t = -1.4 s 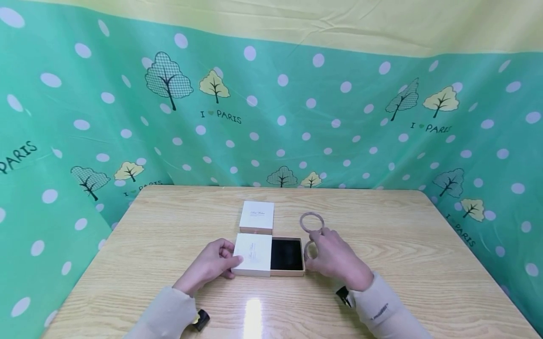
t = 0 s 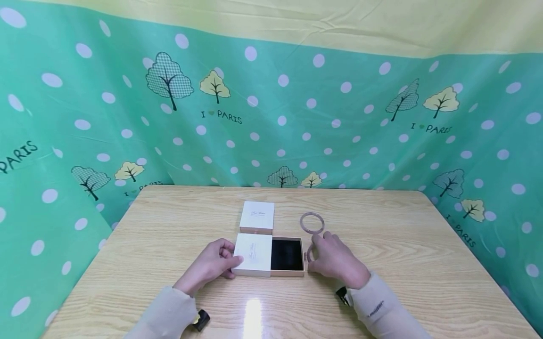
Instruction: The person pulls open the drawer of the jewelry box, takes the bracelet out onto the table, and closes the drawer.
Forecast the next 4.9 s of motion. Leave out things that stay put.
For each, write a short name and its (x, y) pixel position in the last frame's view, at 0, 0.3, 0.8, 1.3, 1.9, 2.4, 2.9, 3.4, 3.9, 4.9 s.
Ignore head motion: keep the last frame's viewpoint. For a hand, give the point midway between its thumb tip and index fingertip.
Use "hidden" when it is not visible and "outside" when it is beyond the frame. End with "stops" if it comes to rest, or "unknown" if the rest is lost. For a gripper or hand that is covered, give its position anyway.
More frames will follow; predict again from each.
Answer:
right hand: (309, 264) (309, 265) (309, 266) (308, 267) (305, 259) (303, 252) stops

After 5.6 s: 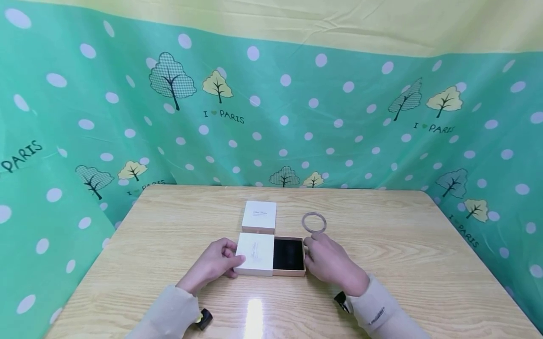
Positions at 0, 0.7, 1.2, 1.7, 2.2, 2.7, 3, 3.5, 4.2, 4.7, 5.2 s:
right hand: (304, 256) (303, 256) (303, 257) (301, 256) (297, 255) (294, 256) (292, 258) (291, 260) (288, 261) (286, 262) (285, 264)

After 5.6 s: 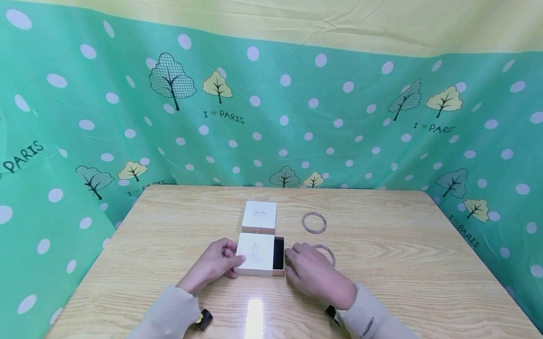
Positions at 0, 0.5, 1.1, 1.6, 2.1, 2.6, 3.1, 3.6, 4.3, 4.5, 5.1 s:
right hand: (284, 266) (283, 265) (282, 266) (281, 268) (279, 269) (272, 270) (273, 270) (269, 258) (264, 254) stops

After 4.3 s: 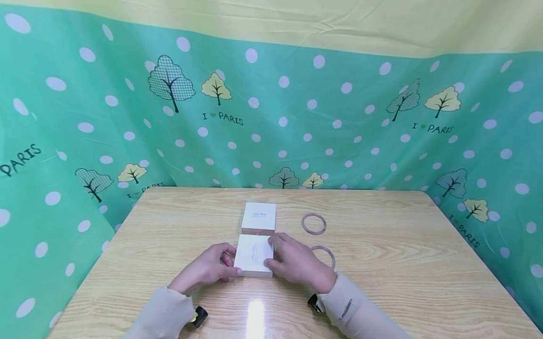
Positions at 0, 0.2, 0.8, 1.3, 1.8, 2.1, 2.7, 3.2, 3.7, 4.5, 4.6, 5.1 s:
left hand: (236, 266) (236, 266) (236, 265) (236, 266) (235, 265) (236, 264) (236, 261) (237, 259) stops
right hand: (263, 255) (263, 254) (264, 256) (265, 260) (267, 264) (267, 263) (267, 263) (266, 266) stops

